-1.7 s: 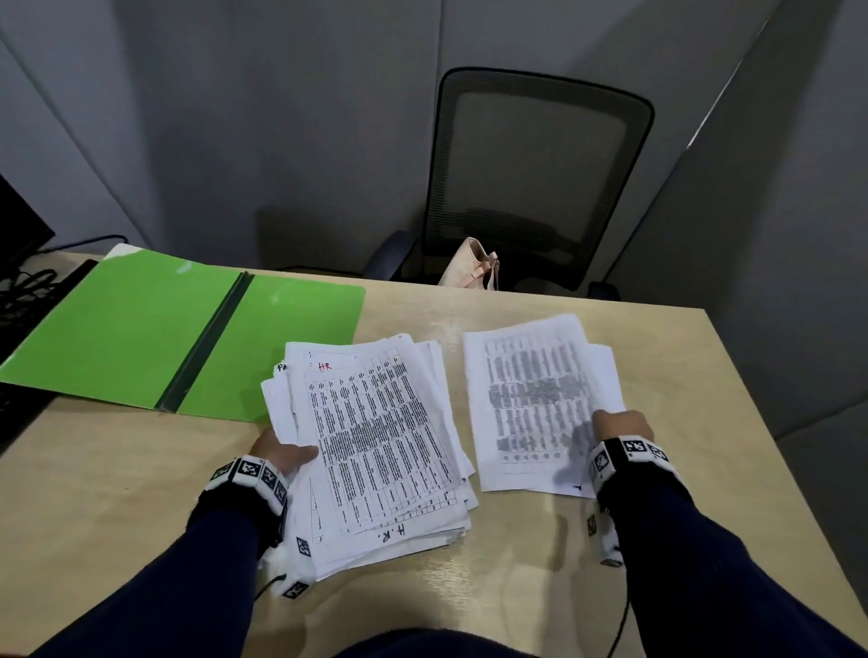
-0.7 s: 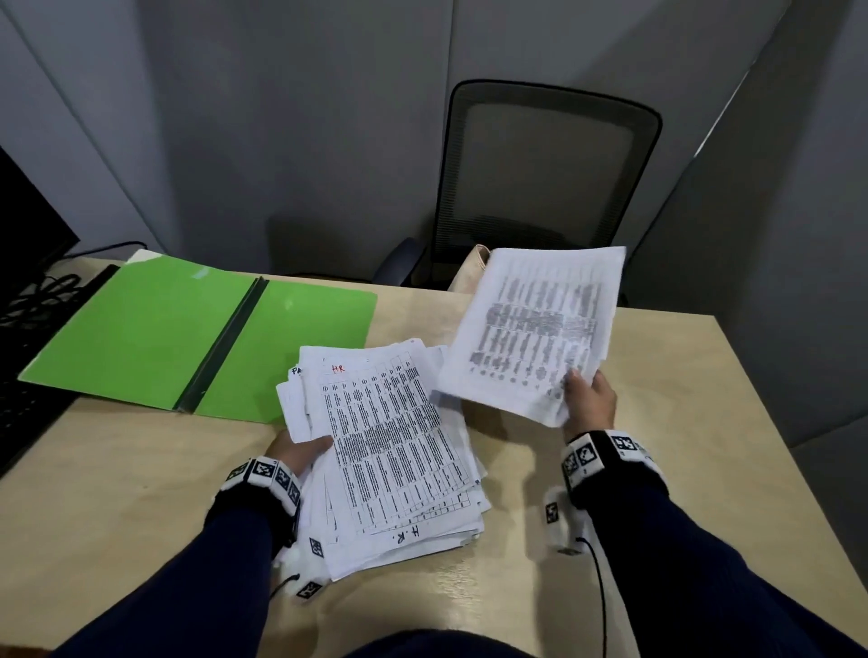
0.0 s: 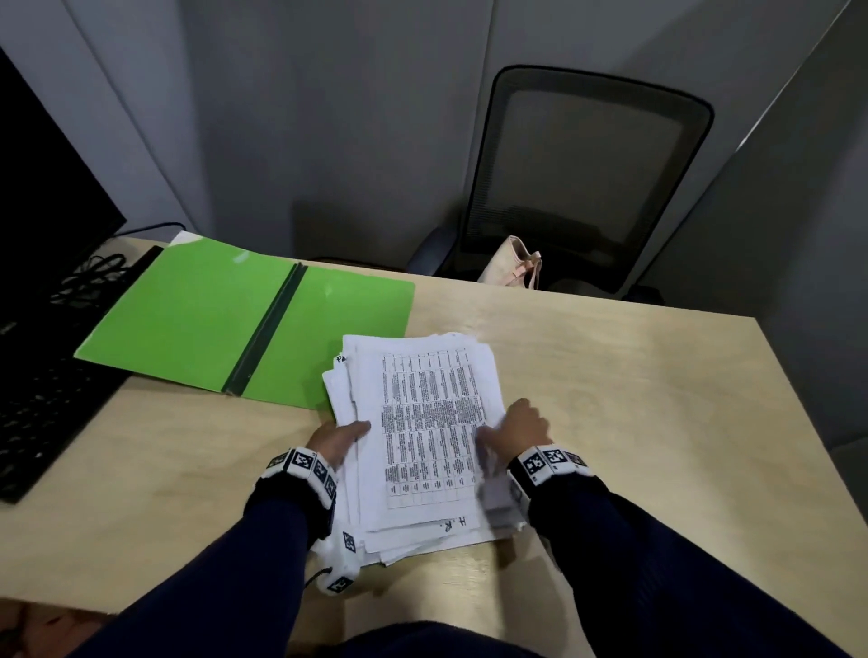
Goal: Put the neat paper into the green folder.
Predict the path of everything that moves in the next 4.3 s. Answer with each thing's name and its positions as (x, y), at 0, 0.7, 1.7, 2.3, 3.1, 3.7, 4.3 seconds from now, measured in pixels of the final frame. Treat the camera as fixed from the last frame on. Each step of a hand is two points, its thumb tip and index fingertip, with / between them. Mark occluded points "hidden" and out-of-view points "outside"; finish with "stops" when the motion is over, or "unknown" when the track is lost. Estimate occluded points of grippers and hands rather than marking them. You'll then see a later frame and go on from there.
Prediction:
thick stack of printed papers: (420, 454) (418, 420) (401, 336) (409, 329) (412, 336) (393, 337) (405, 308)
thin bunch of printed sheets: (429, 429) (422, 407) hidden hidden hidden hidden hidden
left hand: (378, 415)/(352, 428) (377, 407)/(372, 387) (356, 330)/(334, 293) (354, 347)/(353, 324) (346, 359)/(349, 331) (343, 359)/(350, 338) (332, 322)/(316, 313)
right hand: (483, 437)/(512, 417) (449, 425)/(496, 415) (472, 347)/(494, 325) (449, 388)/(453, 366) (475, 338)/(497, 316) (388, 290)/(389, 244) (439, 250)/(442, 239)

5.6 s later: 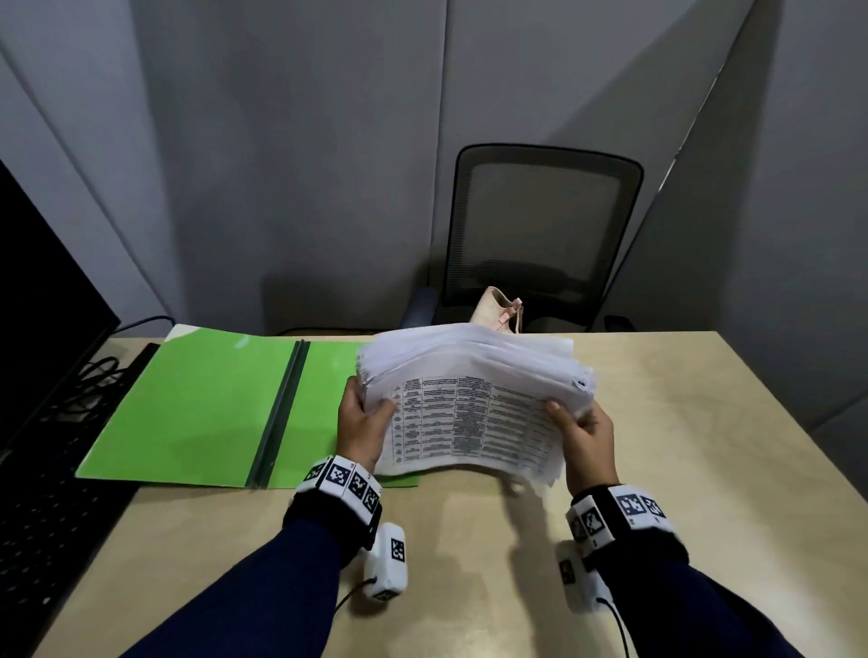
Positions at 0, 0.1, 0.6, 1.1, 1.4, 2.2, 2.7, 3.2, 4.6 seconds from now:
thick stack of printed papers: (472, 407) (468, 417) (458, 423) (462, 437) (461, 461) (467, 432) (464, 430) (467, 431) (483, 344)
left hand: (398, 406)/(387, 382) (401, 406)/(378, 376) (390, 336)/(379, 362) (368, 352)/(371, 372) (376, 387)/(350, 389) (403, 405)/(369, 390) (410, 403)/(409, 388) (409, 397)/(412, 371) (402, 359)/(390, 336)
right hand: (549, 406)/(551, 394) (543, 408)/(556, 386) (478, 440)/(490, 343) (463, 389)/(455, 378) (492, 398)/(467, 389) (517, 424)/(557, 418) (515, 428)/(545, 423) (526, 432)/(529, 397) (555, 370)/(554, 364)

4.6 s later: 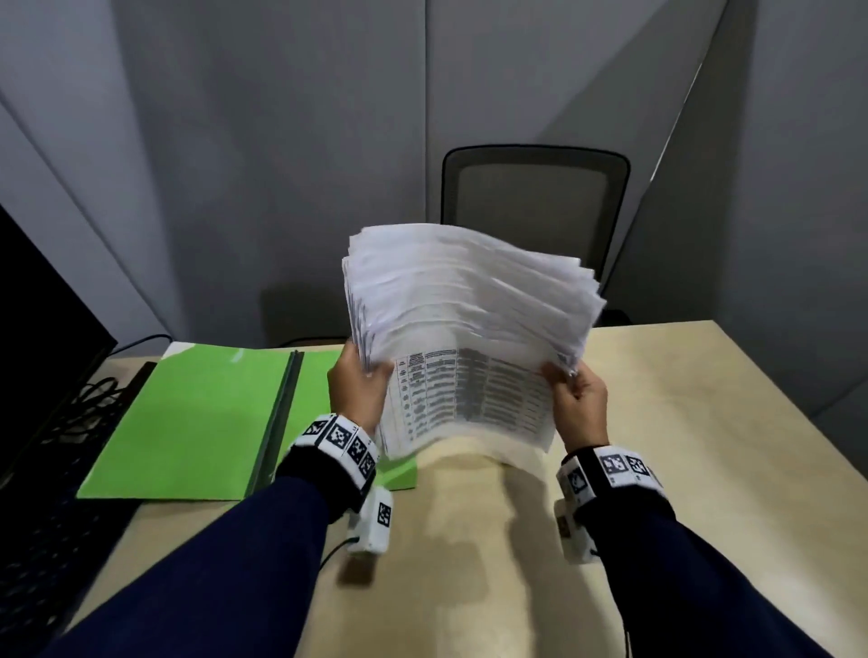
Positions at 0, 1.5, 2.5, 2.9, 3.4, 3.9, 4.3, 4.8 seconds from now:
thick stack of printed papers: (468, 346) (443, 423) (421, 390) (435, 386) (426, 401) (431, 409) (424, 413) (417, 419)
left hand: (389, 365)/(376, 343) (352, 339)/(350, 374) (363, 375)/(366, 370) (391, 375)/(363, 351) (351, 380)/(327, 381) (324, 366)/(337, 358) (319, 342)/(360, 347) (370, 409)/(340, 371)
right hand: (542, 368)/(540, 362) (487, 399)/(502, 375) (477, 386)/(479, 376) (486, 390)/(484, 376) (477, 378)/(488, 353) (488, 381)/(486, 359) (485, 382)/(478, 359) (443, 375)/(445, 328)

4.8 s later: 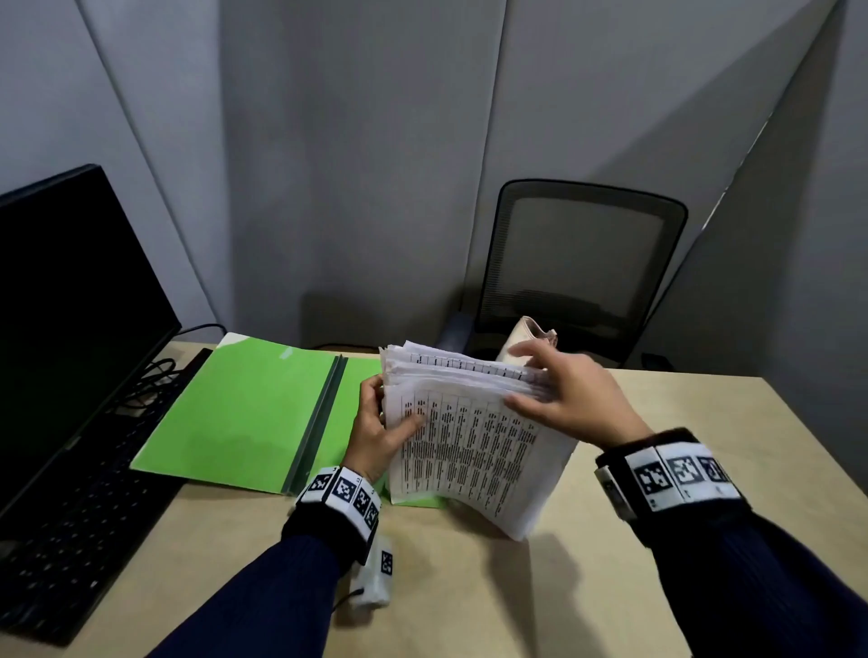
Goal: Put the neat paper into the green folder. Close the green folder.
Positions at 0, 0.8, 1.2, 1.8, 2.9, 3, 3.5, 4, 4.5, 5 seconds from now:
thick stack of printed papers: (472, 438) (469, 446) (469, 444) (465, 448) (455, 415) (453, 406) (397, 422) (403, 432) (429, 464) (483, 513)
green folder: (313, 425) (313, 425) (313, 425) (313, 425) (313, 425) (313, 425) (313, 425) (313, 425) (335, 452) (378, 510)
left hand: (427, 422)/(398, 381) (423, 417)/(405, 381) (428, 415)/(417, 393) (417, 413)/(411, 394) (389, 448)/(381, 434) (386, 441)/(374, 424) (331, 430)/(326, 415) (343, 441)/(337, 431) (370, 486)/(362, 475) (424, 545)/(410, 523)
right hand: (505, 398)/(509, 353) (417, 398)/(409, 361) (464, 386)/(457, 371) (524, 449)/(524, 430) (497, 461)/(500, 448) (495, 450)/(495, 443) (431, 441)/(434, 434) (446, 451)/(446, 445) (480, 488)/(481, 481) (545, 537)/(552, 531)

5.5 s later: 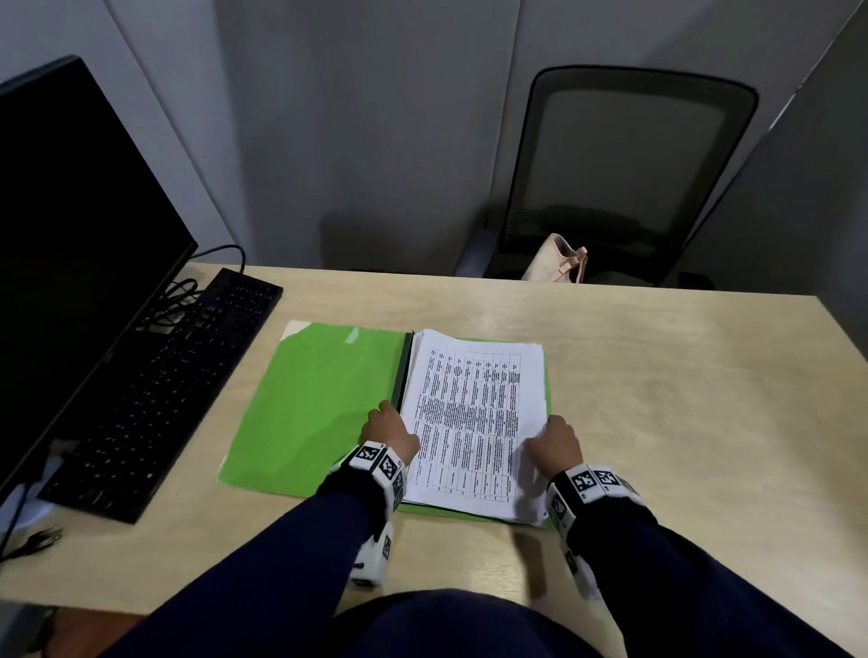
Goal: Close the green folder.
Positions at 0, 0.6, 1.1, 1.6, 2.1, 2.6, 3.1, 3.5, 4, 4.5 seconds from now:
green folder: (396, 418) (396, 418) (396, 418) (393, 419) (403, 409) (484, 415) (481, 420) (416, 387) (357, 362) (351, 360)
left hand: (408, 437)/(385, 416) (419, 427)/(405, 435) (258, 441)/(231, 439) (245, 425)/(219, 423) (392, 398)/(410, 367) (456, 439)/(435, 401) (427, 464)/(415, 406) (345, 428)/(352, 378) (280, 401)/(291, 357) (268, 397)/(285, 353)
right hand: (533, 445)/(544, 431) (522, 429)/(535, 414) (535, 442)/(542, 432) (531, 439)/(538, 434) (484, 334)/(477, 327) (554, 408)/(554, 399) (546, 446)/(554, 429) (470, 408)/(479, 387) (406, 375)/(416, 356) (398, 385)/(412, 361)

